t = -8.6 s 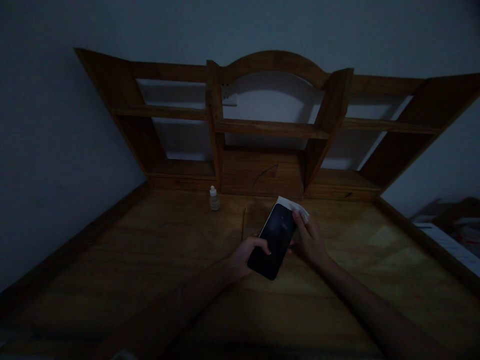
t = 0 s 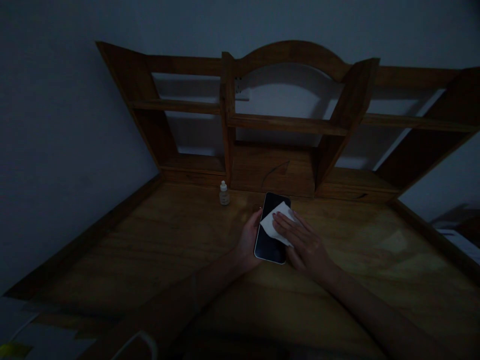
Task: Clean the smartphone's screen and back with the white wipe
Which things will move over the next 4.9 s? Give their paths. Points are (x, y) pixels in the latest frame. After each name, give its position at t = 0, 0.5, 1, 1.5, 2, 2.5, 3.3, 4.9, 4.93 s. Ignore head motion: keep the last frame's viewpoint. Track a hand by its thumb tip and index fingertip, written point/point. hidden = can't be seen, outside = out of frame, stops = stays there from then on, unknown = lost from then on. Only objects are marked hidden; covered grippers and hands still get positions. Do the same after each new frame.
white wipe: (279, 224) (265, 245) (266, 253) (283, 241) (284, 217) (277, 230) (286, 256) (286, 237) (286, 235)
right hand: (287, 245)/(273, 224) (276, 267)/(255, 244) (278, 275)/(257, 255) (289, 261)/(272, 244) (290, 237)/(280, 213) (287, 250)/(271, 228) (296, 282)/(277, 265) (303, 255)/(282, 243) (303, 253)/(282, 239)

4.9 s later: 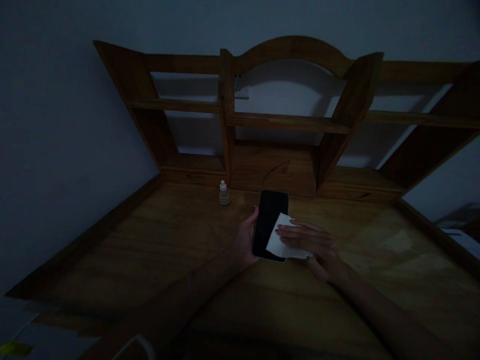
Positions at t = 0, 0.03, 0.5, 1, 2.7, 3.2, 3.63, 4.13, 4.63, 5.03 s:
white smartphone with black screen: (271, 226) (272, 226) (275, 229) hidden (270, 226) (266, 222) (264, 216) (279, 227) (282, 228) (284, 230)
white wipe: (287, 237) (287, 235) (292, 209) (284, 215) (316, 247) (323, 219) (319, 219) (316, 217) (311, 211) (312, 209)
right hand: (304, 256)/(282, 243) (303, 254)/(282, 240) (303, 229)/(291, 206) (293, 236)/(281, 213) (314, 236)/(314, 246) (326, 212)/(321, 212) (323, 212)/(320, 211) (321, 212)/(316, 210) (316, 210)/(316, 207) (311, 209)/(312, 205)

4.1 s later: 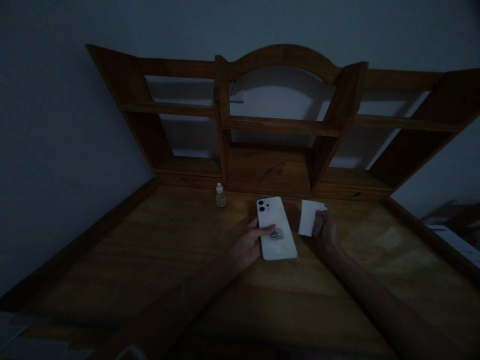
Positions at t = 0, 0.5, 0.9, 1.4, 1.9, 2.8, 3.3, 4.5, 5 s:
white wipe: (311, 217) (306, 212) (307, 210) (306, 210) (307, 210) (306, 211) hidden (291, 207) (288, 209)
left hand: (277, 229)/(276, 216) (274, 224)/(277, 218) (277, 224)/(281, 219) (287, 242)/(283, 222) (289, 249)/(283, 222) (282, 227)/(282, 221) (268, 213)/(283, 215) (270, 213)/(288, 217) (267, 210)/(285, 213)
right hand: (315, 212)/(311, 211) (310, 210)/(310, 207) (306, 209)/(307, 206) stops

